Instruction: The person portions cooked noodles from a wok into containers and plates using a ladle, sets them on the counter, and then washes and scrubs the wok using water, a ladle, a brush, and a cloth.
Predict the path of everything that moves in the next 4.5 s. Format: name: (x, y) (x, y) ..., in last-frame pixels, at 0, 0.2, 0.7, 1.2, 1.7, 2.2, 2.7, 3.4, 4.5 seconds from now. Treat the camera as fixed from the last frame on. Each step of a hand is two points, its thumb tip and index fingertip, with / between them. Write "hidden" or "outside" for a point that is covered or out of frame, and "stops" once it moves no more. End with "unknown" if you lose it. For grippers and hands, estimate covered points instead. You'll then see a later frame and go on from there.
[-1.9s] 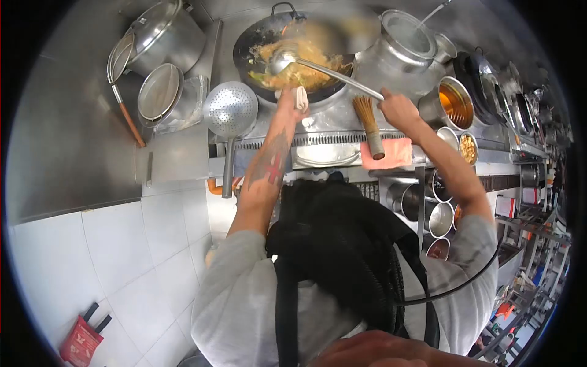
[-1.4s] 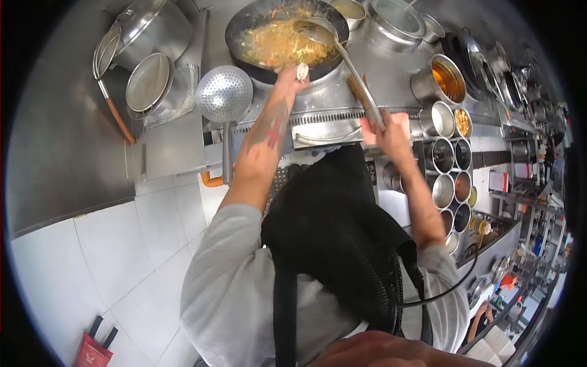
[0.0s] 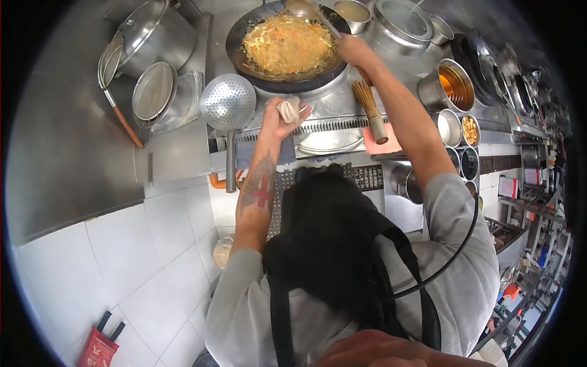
black wok: (287, 46) (288, 45) (282, 51) (285, 54) (283, 54) (291, 56) (286, 55) (320, 125) (345, 140)
long steel ladle with wooden handle: (332, 31) (305, 49) (348, 71) (322, 94) (337, 91) (346, 101) (319, 128) (195, 229) (216, 176)
off-white cloth: (289, 110) (292, 85) (295, 93) (287, 120) (291, 110) (289, 115) (260, 112) (234, 101) (329, 109)
left hand: (282, 95)/(292, 96) (287, 73)/(294, 77) (291, 78)/(295, 81) (291, 114)/(291, 109) (287, 98)/(294, 102) (288, 103)/(294, 102) (264, 100)/(267, 105) (243, 99)/(245, 106) (336, 112)/(333, 116)
right hand: (338, 47)/(341, 46) (333, 65)/(323, 52) (364, 98)/(368, 86) (335, 108)/(333, 112) (354, 118)/(347, 105) (358, 115)/(356, 117) (322, 156)/(318, 149) (170, 233)/(185, 223) (199, 172)/(211, 171)

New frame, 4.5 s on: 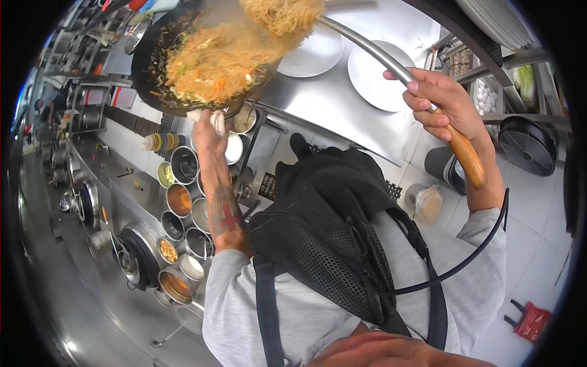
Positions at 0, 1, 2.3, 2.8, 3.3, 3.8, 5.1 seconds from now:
black wok: (205, 57) (211, 66) (206, 64) (204, 67) (209, 68) (191, 53) (192, 108)
long steel ladle with wooden handle: (378, 55) (356, 69) (386, 113) (348, 58) (345, 64) (256, 20) (244, 36)
off-white cloth: (215, 120) (215, 132) (210, 133) (211, 132) (212, 129) (204, 135) (251, 118)
left hand: (209, 110)/(216, 109) (206, 118)/(214, 116) (202, 119)/(211, 117) (204, 120)/(211, 119) (206, 116)/(211, 115) (196, 120)/(204, 115) (243, 115)/(242, 118)
right hand: (413, 86)/(392, 81) (381, 104)/(374, 74) (403, 154)/(405, 137) (417, 99)/(389, 70) (393, 116)/(381, 83) (327, 22)/(298, 7) outside/(275, 19)

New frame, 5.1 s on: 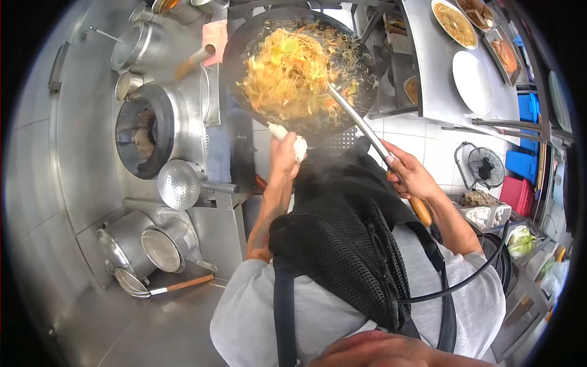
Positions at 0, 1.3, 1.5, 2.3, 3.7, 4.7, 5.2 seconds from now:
black wok: (301, 75) (360, 32) (386, 10) outside outside outside outside
long steel ladle with wooden handle: (360, 123) (455, 182) (466, 150) (455, 39) (467, 101) (477, 113) (465, 34)
off-white cloth: (293, 142) (324, 82) (344, 54) (368, 19) outside outside outside
left hand: (296, 133)/(295, 132) (325, 70)/(332, 80) (347, 40)/(352, 51) (376, 10)/(381, 13) outside outside outside
right hand: (389, 158)/(380, 144) (450, 208)/(452, 187) (458, 170)/(463, 157) (445, 60)/(458, 52) (468, 158)/(473, 133) (466, 168)/(475, 148) (454, 58)/(463, 45)

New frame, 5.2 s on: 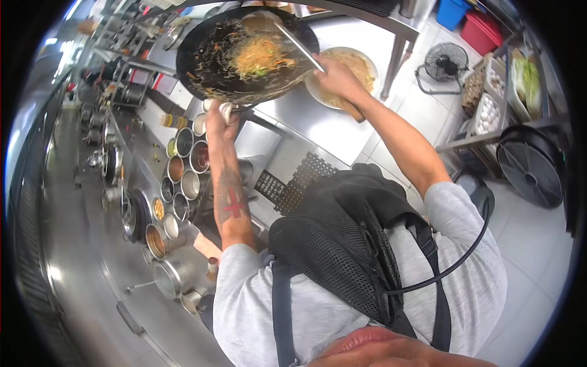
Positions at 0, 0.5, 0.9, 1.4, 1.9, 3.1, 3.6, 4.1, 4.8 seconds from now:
black wok: (248, 55) (206, 56) (187, 56) (192, 51) (188, 50) (200, 308) (217, 330) (216, 331) (217, 325)
long steel ladle with wooden handle: (305, 51) (264, 49) (231, 55) (285, 47) (270, 50) (186, 274) (173, 309) (175, 314) (156, 288)
off-white cloth: (224, 110) (202, 104) (185, 95) (182, 89) (169, 89) (220, 320) (233, 319) (268, 324) (236, 318)
left hand: (219, 98)/(223, 97) (195, 94)/(199, 94) (180, 89)/(183, 89) (177, 82)/(180, 83) (167, 81)/(169, 81) (221, 315)/(219, 316) (230, 324)/(229, 321) (266, 329)/(265, 322) (232, 323)/(232, 319)
right hand: (323, 75)/(316, 59) (293, 73)/(284, 59) (261, 70)/(249, 59) (324, 69)/(305, 54) (303, 64)/(290, 53) (211, 272)/(211, 269) (177, 301)/(177, 298) (171, 305)/(173, 304) (155, 286)/(155, 285)

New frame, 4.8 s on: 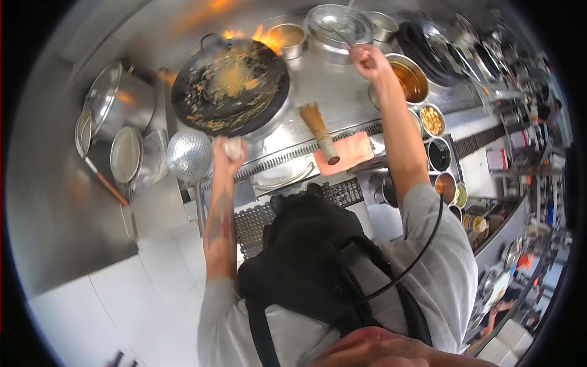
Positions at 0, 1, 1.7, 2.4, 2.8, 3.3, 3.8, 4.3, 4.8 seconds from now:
long steel ladle with wooden handle: (350, 44) (359, 46) (303, 66) (339, 132) (339, 128) (340, 61) (347, 41) (351, 44) (310, 55)
off-white cloth: (232, 148) (237, 207) (228, 202) (226, 188) (227, 185) (224, 191) (231, 207) (223, 192) (221, 198)
left hand: (227, 137)/(233, 137) (236, 200)/(239, 198) (223, 196)/(229, 193) (223, 180)/(230, 180) (230, 180)/(233, 178) (220, 185)/(226, 185) (228, 201)/(233, 201) (218, 186)/(226, 186) (218, 189)/(226, 189)
right hand: (355, 46)/(355, 47) (368, 73)/(371, 71) (346, 71)/(336, 78) (359, 173)/(364, 167) (348, 170)/(355, 166) (345, 87)/(345, 94) (352, 52)/(354, 52) (352, 59)/(357, 58) (342, 66)/(330, 68)

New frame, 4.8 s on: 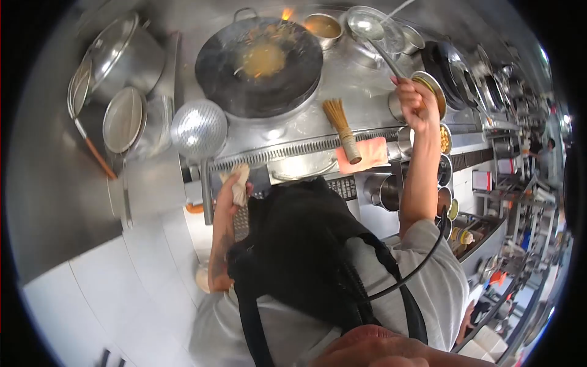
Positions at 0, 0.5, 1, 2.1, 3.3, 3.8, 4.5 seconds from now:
long steel ladle with wooden handle: (389, 62) (365, 104) (362, 127) (361, 146) stops
off-white cloth: (238, 183) (244, 187) (250, 173) (267, 113) (243, 110) stops
bamboo wok brush: (342, 130) (342, 130) (342, 130) (227, 79) (247, 88) (240, 56) (255, 72)
left hand: (237, 173)/(244, 174) (246, 180)/(252, 179) (255, 166)/(259, 166) (266, 103)/(268, 104) (246, 102)/(249, 106) stops
right hand: (409, 81)/(396, 79) (379, 161)/(379, 151) (354, 148)/(362, 139) (234, 83)/(239, 81) (237, 83)/(246, 81) (233, 71)/(235, 68) (260, 81)/(258, 79)

